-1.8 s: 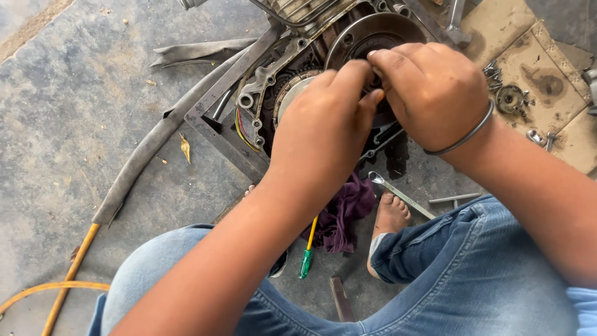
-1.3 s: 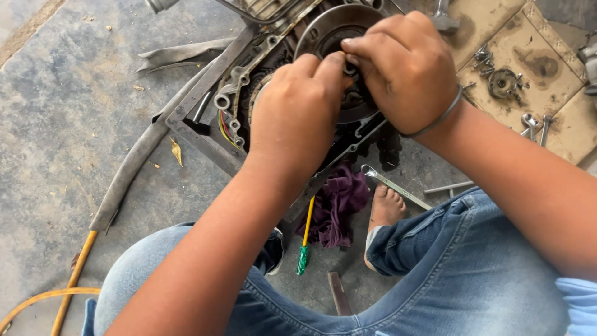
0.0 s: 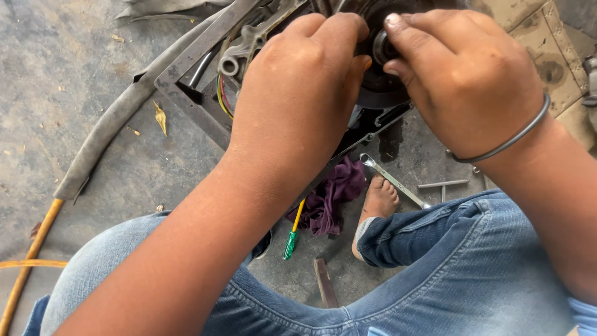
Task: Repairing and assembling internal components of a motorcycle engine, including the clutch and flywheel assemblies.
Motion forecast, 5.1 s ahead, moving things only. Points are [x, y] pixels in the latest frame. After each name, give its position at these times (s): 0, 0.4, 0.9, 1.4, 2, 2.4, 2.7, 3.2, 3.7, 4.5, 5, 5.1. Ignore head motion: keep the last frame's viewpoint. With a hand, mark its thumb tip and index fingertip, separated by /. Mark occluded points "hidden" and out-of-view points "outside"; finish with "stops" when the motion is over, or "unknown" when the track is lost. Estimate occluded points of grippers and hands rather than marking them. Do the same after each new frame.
round steel flywheel disc with hub: [384, 54] [384, 54] [384, 54] [384, 54] [384, 54] [384, 54] [384, 54] [360, 50] outside [545, 67] [465, 146] [457, 149]
round steel nut with washer: hidden hidden hidden [569, 123] [416, 150] [467, 158] [467, 158] [467, 158] [467, 158] [467, 158] hidden hidden
left hand: [364, 59]/[355, 40] [342, 41]/[320, 20] outside [310, 71]/[296, 54] [263, 59]/[248, 45] [290, 52]/[271, 52] outside/[291, 36] outside/[289, 44] outside [453, 41]/[405, 60] [320, 87]/[299, 81] [298, 87]/[275, 85]
right hand: [401, 64]/[400, 31] [404, 56]/[401, 19] [392, 42]/outside [535, 133]/[527, 123] [401, 156]/[403, 152] [454, 103]/[445, 102] [473, 19]/[429, 30] [415, 39]/[396, 54] outside outside [468, 148]/[479, 150] [465, 157]/[478, 157]

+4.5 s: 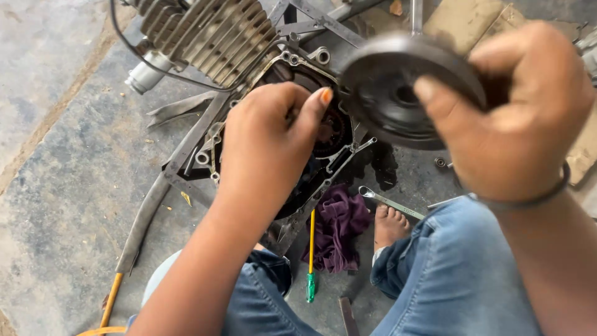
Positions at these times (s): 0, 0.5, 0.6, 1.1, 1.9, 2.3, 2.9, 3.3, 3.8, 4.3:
round steel flywheel disc with hub: [410, 91] [456, 135] [447, 139] [440, 155] [413, 142] [401, 141] [404, 129] [392, 119] [363, 149] [346, 146]
left hand: [326, 95]/[305, 112] [252, 147]/[240, 145] [240, 149]/[227, 151] [245, 153]/[231, 148] [248, 142]/[237, 141] [236, 124]/[253, 93] [239, 115]/[253, 95] [235, 105]/[244, 85] [233, 101]/[213, 82] [225, 106]/[205, 90]
right hand: [435, 67]/[475, 60] [459, 145]/[475, 143] [456, 155]/[474, 151] [444, 176]/[457, 164] [419, 163]/[433, 150] [408, 163]/[421, 150] [413, 164]/[419, 147] [407, 140]/[416, 124] [378, 137]/[395, 130] [364, 129]/[376, 130]

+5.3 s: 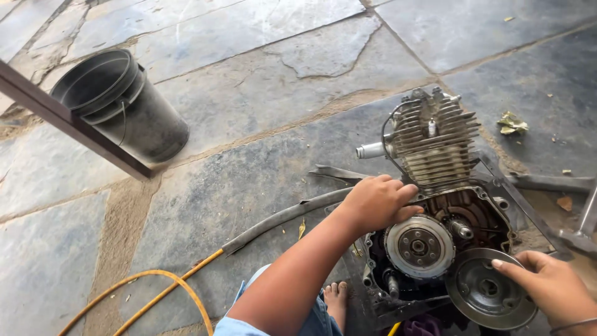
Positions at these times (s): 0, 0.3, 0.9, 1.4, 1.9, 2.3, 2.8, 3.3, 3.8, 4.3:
round steel flywheel disc with hub: [491, 288] [498, 291] [498, 287] [503, 289] [509, 288] [506, 291] [508, 290] [510, 290] [513, 294] [509, 302]
left hand: [420, 210]/[407, 195] [420, 206]/[408, 191] [410, 214]/[403, 197] [400, 217]/[390, 202] stops
right hand: [499, 264]/[504, 268] [504, 265]/[514, 269] [505, 262]/[521, 269] [514, 267]/[540, 269] [517, 264]/[542, 261] [505, 269]/[521, 271] [499, 267]/[511, 266] [509, 267]/[512, 266] [514, 276]/[521, 269] [505, 282]/[508, 271]

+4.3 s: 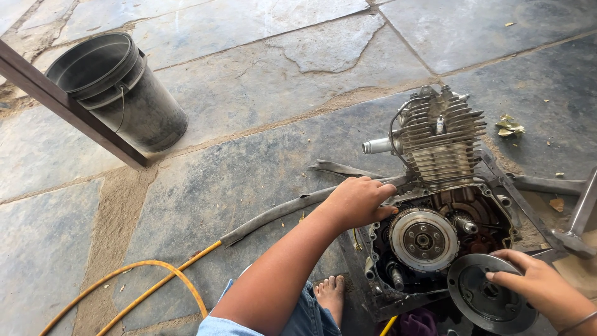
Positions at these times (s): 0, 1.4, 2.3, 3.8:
round steel flywheel disc with hub: [492, 293] [493, 297] [485, 297] [460, 231]
right hand: [488, 274]/[490, 264] [483, 277]/[488, 265] [473, 283]/[473, 272] [441, 269]/[445, 240]

